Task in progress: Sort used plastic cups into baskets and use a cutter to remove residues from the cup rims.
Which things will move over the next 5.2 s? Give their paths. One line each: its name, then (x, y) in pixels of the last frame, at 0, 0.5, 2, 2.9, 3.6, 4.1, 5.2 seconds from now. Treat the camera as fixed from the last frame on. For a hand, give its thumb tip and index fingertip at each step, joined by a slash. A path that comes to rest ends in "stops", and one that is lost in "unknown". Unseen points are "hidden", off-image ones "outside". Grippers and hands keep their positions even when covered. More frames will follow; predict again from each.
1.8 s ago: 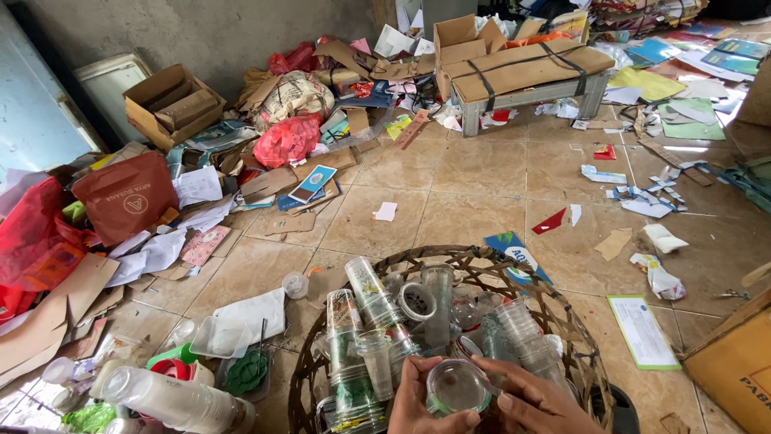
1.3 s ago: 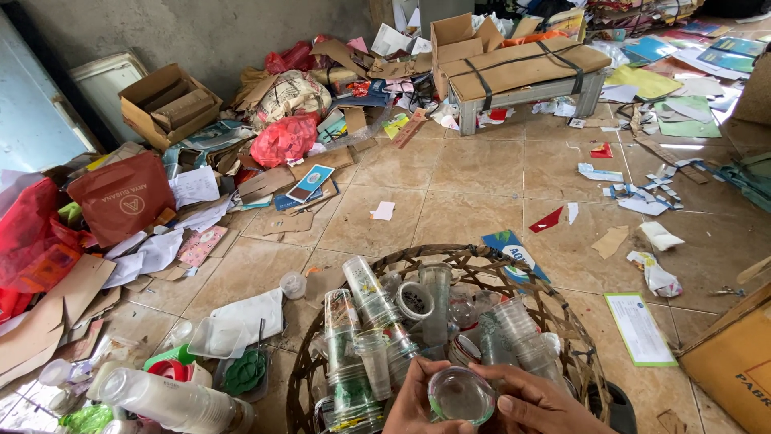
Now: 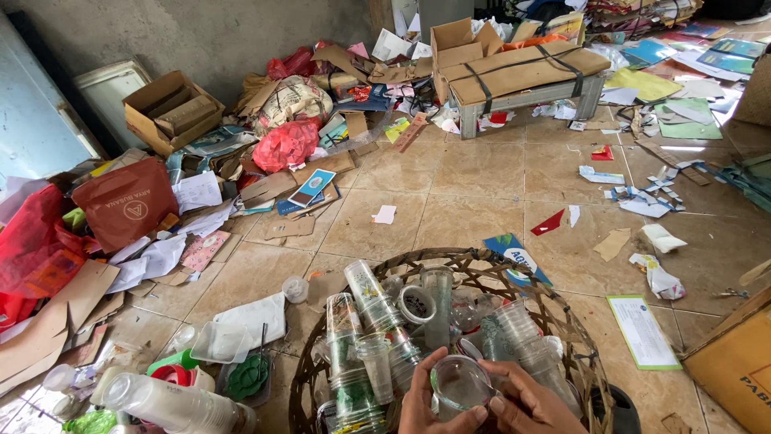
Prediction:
clear plastic cup: (460, 386) (460, 387) (458, 388) (456, 410) (467, 413) (464, 402) (451, 394)
left hand: (478, 411)/(446, 352) (475, 411)/(447, 352) (471, 409)/(447, 354) (449, 426)/(450, 375) outside/(464, 373) outside/(454, 367) (457, 402)/(435, 361)
right hand: (496, 399)/(479, 367) (496, 401)/(478, 368) (493, 390)/(476, 370) (495, 415)/(474, 399) (510, 418)/(482, 394) (508, 408)/(484, 383) (496, 413)/(476, 376)

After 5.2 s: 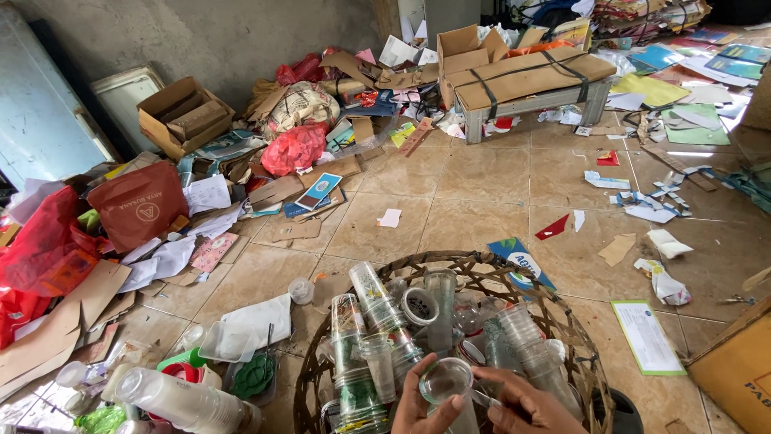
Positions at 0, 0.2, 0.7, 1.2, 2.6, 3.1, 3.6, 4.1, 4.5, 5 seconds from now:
clear plastic cup: (449, 389) (448, 389) (451, 395) (458, 409) (459, 391) (458, 392) (463, 395) stops
left hand: (454, 396)/(434, 358) (460, 400)/(431, 360) (464, 407)/(439, 364) (421, 385)/(448, 375) (470, 414)/(441, 366) (464, 412)/(442, 366) (465, 413)/(447, 365) (465, 416)/(449, 368) (464, 413)/(446, 364) (461, 413)/(456, 364)
right hand: (493, 407)/(474, 373) (492, 408)/(473, 373) (495, 396)/(477, 368) (512, 376)/(496, 369) (497, 402)/(478, 372) (500, 403)/(479, 372) (501, 398)/(478, 366) (498, 393)/(478, 377) (498, 406)/(478, 373) (501, 404)/(477, 374)

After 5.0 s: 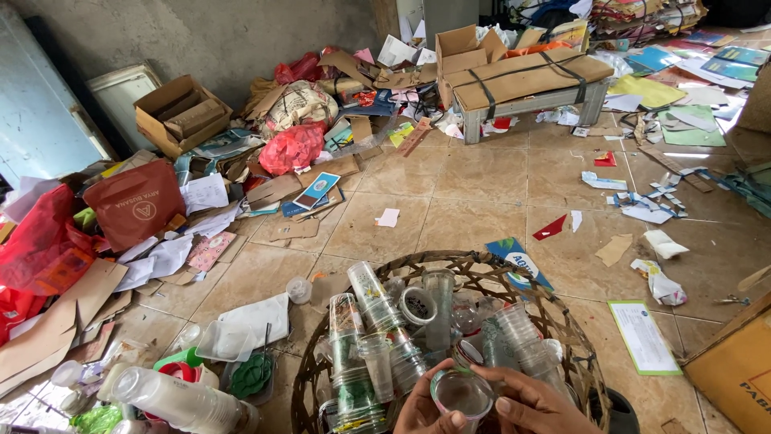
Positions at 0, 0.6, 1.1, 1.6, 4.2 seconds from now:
clear plastic cup: (461, 395) (466, 393) (460, 387) (465, 399) (422, 356)
red-handled cutter: hidden hidden (493, 394) hidden (410, 301)
frosted clear plastic cup: (377, 368) (377, 368) (377, 368) (377, 368) (406, 328)
left hand: (459, 411)/(454, 362) (451, 399)/(439, 360) (486, 412)/(443, 369) (442, 392)/(448, 365) (433, 378)/(417, 385)
right hand: (499, 402)/(475, 372) (503, 397)/(481, 368) (493, 406)/(481, 370) (514, 375)/(490, 355) (405, 307)/(403, 312)

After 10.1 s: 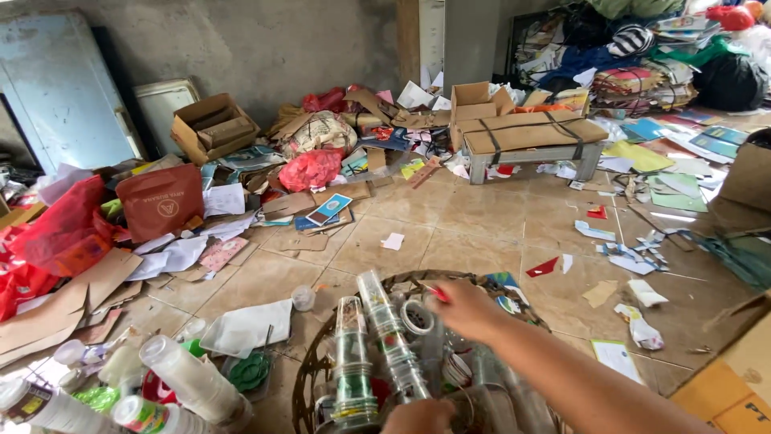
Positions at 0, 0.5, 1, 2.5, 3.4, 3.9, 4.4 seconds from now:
red-handled cutter: (437, 293) (454, 342) (463, 368) (434, 384) (429, 363) (437, 373) (440, 389)
stack of green printed cups: (353, 381) (353, 381) (353, 381) (392, 362) (393, 361) (396, 365) (388, 368)

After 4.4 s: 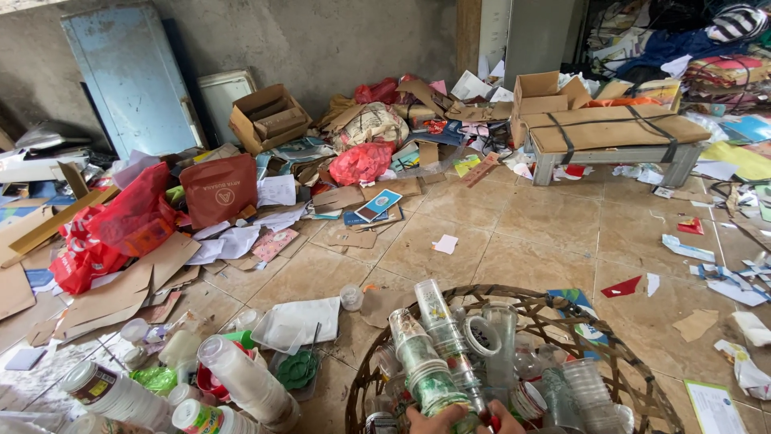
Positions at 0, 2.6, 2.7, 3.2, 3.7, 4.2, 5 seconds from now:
red-handled cutter: (494, 422) hidden hidden (562, 409) (547, 430) (540, 425) (529, 417)
stack of green printed cups: (431, 380) (466, 374) (467, 385) (469, 385) (476, 394) (461, 388) (492, 417)
right hand: (481, 429)/(479, 413) (523, 419)/(520, 391) (528, 400)/(505, 394) (528, 417)/(537, 370) outside/(533, 397) (512, 408)/(496, 400) (503, 422)/(510, 398)

